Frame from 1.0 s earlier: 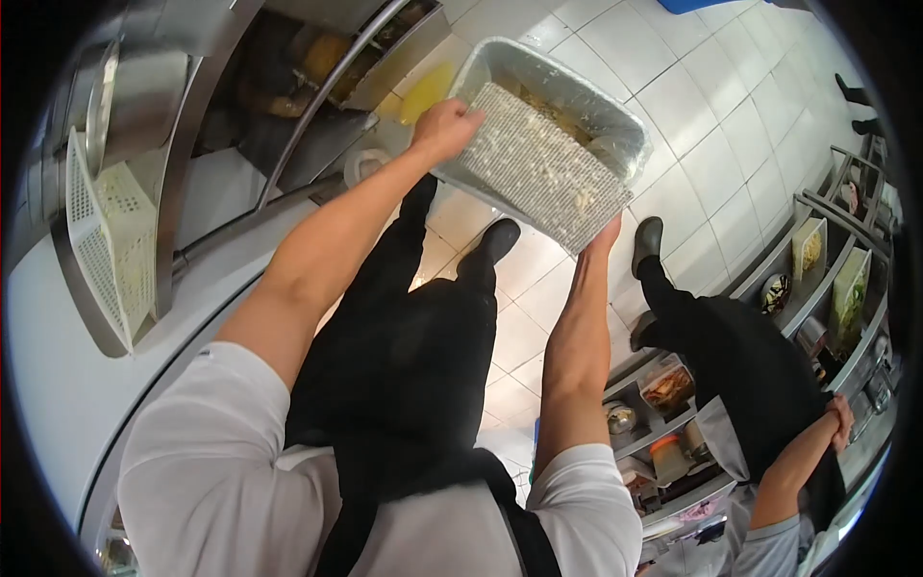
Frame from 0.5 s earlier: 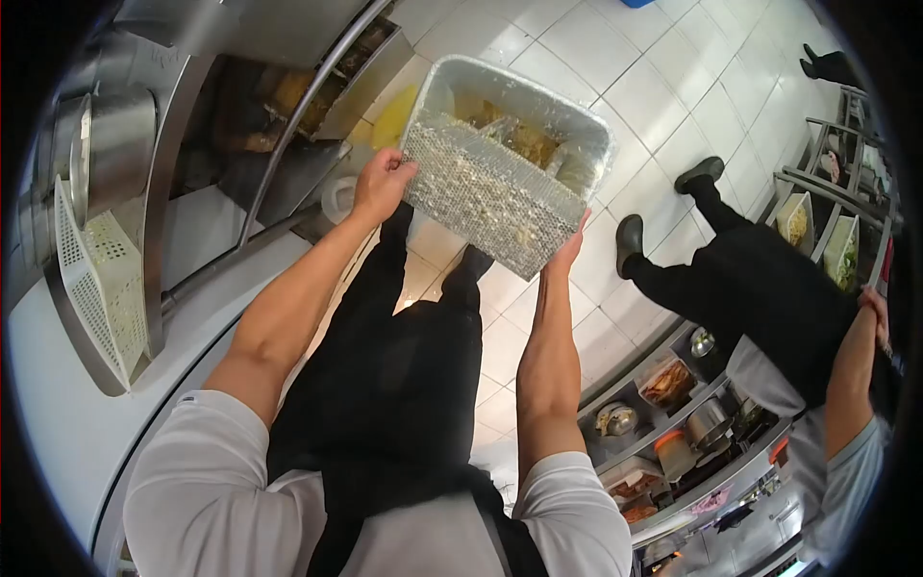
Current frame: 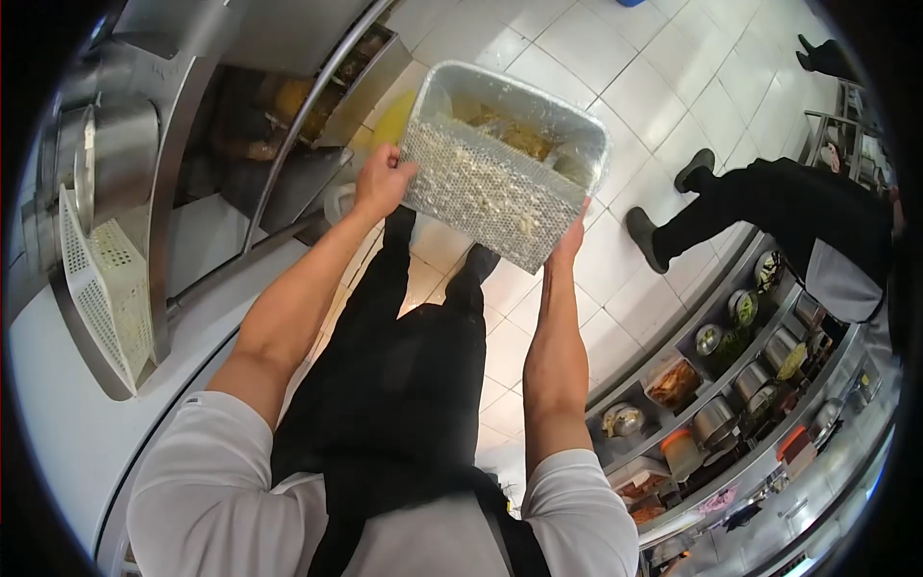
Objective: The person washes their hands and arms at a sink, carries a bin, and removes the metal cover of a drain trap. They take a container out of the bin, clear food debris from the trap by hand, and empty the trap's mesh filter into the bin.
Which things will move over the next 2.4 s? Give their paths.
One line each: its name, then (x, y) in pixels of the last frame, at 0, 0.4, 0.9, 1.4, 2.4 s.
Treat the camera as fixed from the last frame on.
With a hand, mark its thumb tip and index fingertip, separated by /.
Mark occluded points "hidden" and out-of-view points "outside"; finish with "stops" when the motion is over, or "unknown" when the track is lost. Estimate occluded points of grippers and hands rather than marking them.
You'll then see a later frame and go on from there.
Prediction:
left hand: (412, 169)/(398, 165) (415, 167)/(400, 164) (417, 167)/(404, 164) (417, 151)/(406, 153) (407, 151)/(409, 152)

